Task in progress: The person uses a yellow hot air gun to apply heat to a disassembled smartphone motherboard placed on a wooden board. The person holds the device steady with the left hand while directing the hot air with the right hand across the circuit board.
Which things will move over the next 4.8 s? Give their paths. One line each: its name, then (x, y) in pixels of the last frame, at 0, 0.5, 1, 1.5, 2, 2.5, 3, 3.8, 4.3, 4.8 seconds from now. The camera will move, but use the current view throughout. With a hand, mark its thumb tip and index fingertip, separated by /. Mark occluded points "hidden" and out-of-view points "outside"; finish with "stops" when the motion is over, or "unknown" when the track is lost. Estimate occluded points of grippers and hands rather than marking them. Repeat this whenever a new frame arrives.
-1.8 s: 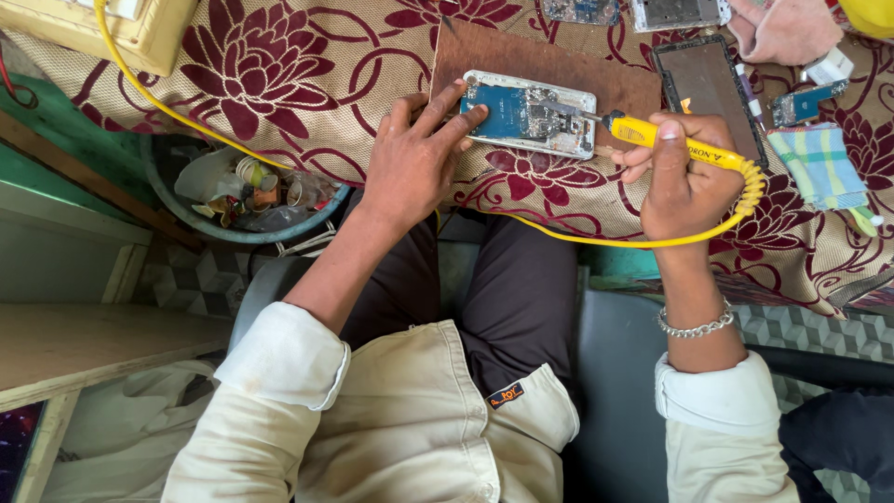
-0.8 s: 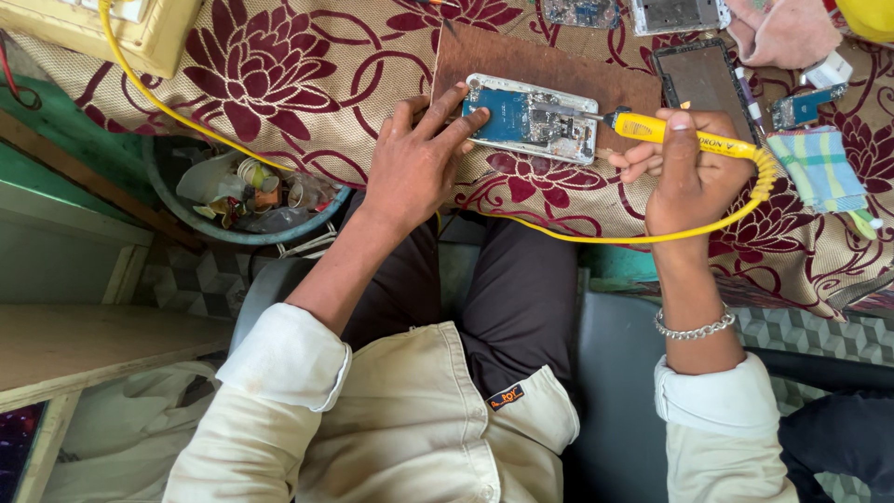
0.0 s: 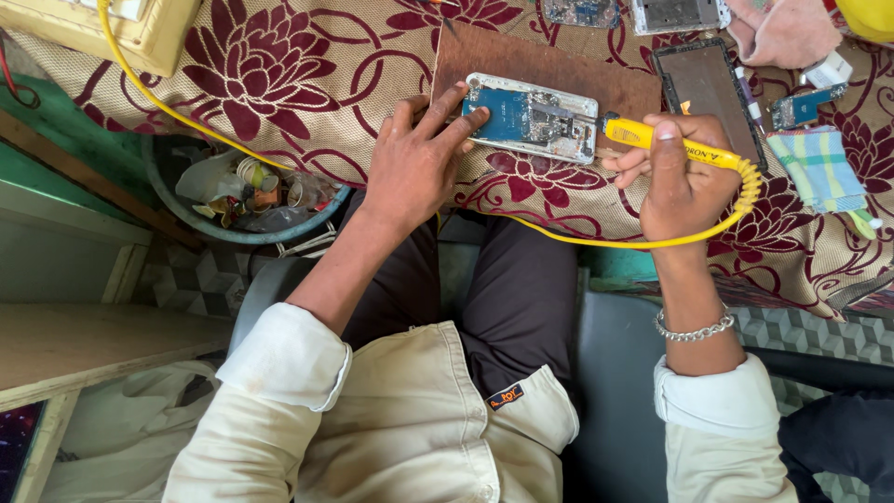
yellow corded soldering iron: (650, 137) (643, 143) (641, 146) (633, 164) (631, 158) (633, 160) (632, 161) (638, 160) (627, 162) (626, 163)
right hand: (669, 126)/(652, 130) (661, 132)/(646, 138) (657, 134)/(645, 143) (640, 151)/(636, 159) (641, 148)/(635, 149) (641, 149)/(637, 156) (638, 150)/(635, 157) (647, 147)/(644, 150) (631, 152)/(634, 149) (631, 154)/(632, 153)

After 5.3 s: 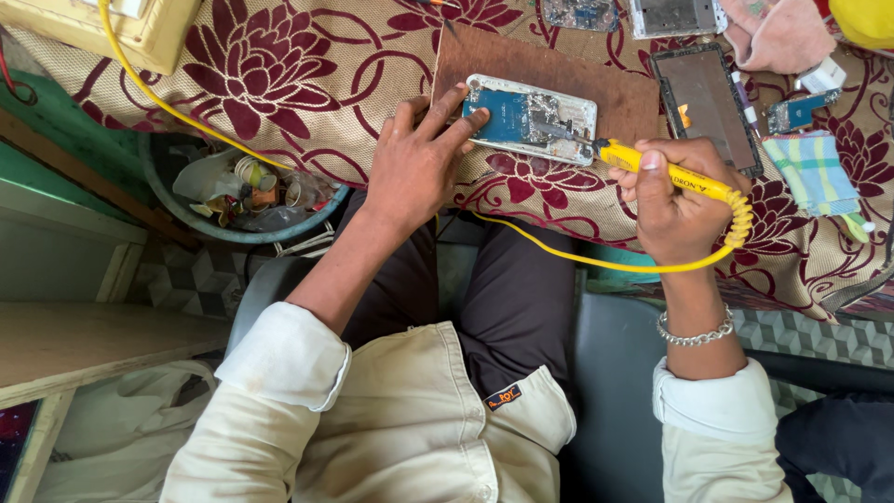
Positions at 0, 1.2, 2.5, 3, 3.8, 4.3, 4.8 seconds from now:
yellow corded soldering iron: (643, 163) (633, 174) (676, 145) (663, 150) (674, 142) (671, 139) (658, 143)
right hand: (651, 149)/(647, 159) (643, 167)/(635, 167) (696, 131)/(672, 137) (685, 133)/(665, 147) (703, 128)/(666, 136) (710, 124)/(666, 129) (683, 129)/(658, 138)

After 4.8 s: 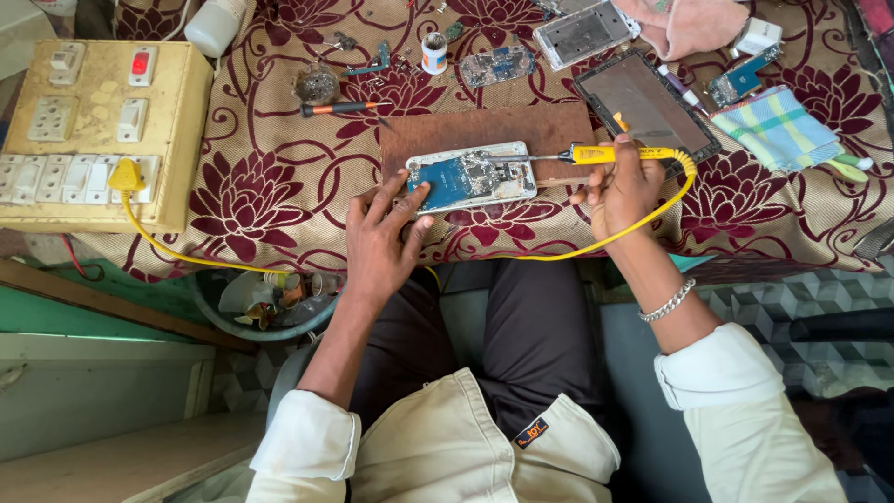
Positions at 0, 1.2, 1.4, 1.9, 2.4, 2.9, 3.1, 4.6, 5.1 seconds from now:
left hand: (434, 220)/(425, 186) (428, 220)/(420, 181) (430, 217)/(415, 177) (430, 215)/(415, 178) (430, 216)/(417, 180) (433, 217)/(416, 180) (433, 217)/(411, 179) (433, 219)/(399, 172) (431, 221)/(403, 179)
right hand: (624, 137)/(605, 150) (623, 135)/(599, 154) (624, 137)/(599, 154) (622, 135)/(596, 154) (624, 133)/(601, 150) (636, 132)/(607, 150) (648, 131)/(611, 147) (629, 134)/(599, 151) (617, 136)/(594, 155)

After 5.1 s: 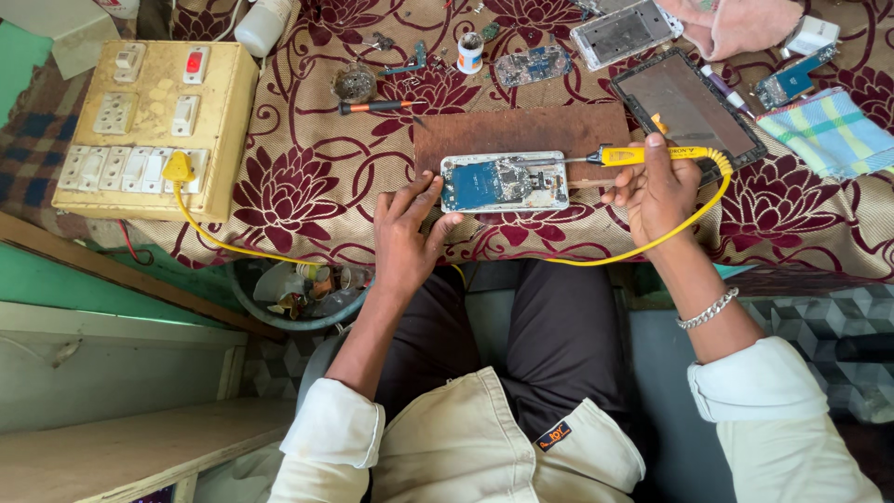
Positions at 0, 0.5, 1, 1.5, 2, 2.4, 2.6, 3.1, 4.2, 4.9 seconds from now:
yellow corded soldering iron: (637, 156) (636, 157) (635, 156) (639, 157) (637, 152) (635, 161) (627, 166) (628, 175) (640, 217) (607, 230)
left hand: (462, 219)/(436, 177) (463, 218)/(439, 179) (464, 217)/(450, 181) (463, 215)/(450, 182) (463, 213)/(450, 180) (462, 216)/(454, 182) (461, 216)/(456, 184) (463, 216)/(451, 185) (472, 220)/(457, 187) (469, 219)/(461, 188)
right hand: (658, 136)/(632, 157) (651, 138)/(631, 153) (653, 137)/(631, 153) (654, 137)/(639, 150) (651, 128)/(646, 153) (647, 138)/(648, 159) (636, 149)/(639, 159) (635, 160)/(639, 170) (649, 211)/(644, 212) (606, 230)/(613, 227)

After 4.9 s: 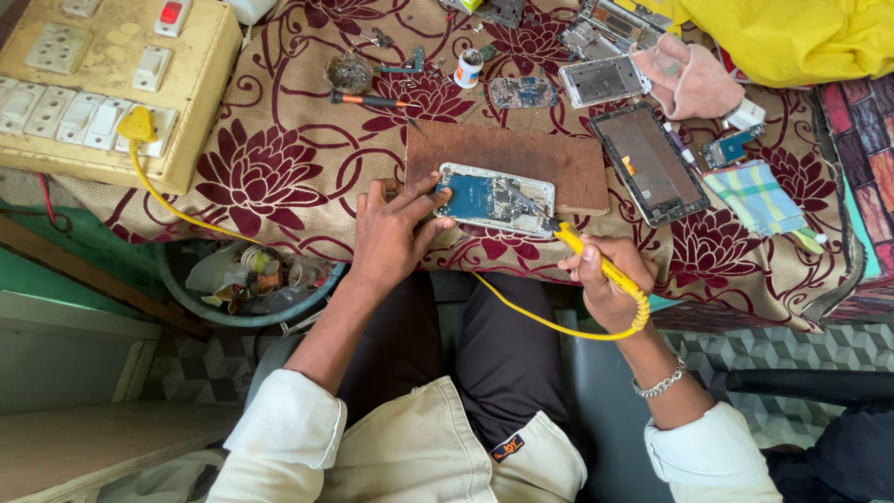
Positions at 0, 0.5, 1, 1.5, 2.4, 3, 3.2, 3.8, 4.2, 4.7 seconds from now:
yellow corded soldering iron: (587, 251) (621, 218) (621, 216) (622, 211) (605, 215) (605, 217) (597, 224) (615, 213) (613, 209) (608, 206)
right hand: (587, 251)/(590, 249) (638, 207)/(612, 213) (640, 203)/(607, 217) (638, 199)/(623, 207) (618, 203)/(605, 209) (618, 207)/(606, 210) (608, 210)/(594, 216) (632, 205)/(620, 206) (628, 201)/(616, 203) (622, 197)/(611, 199)

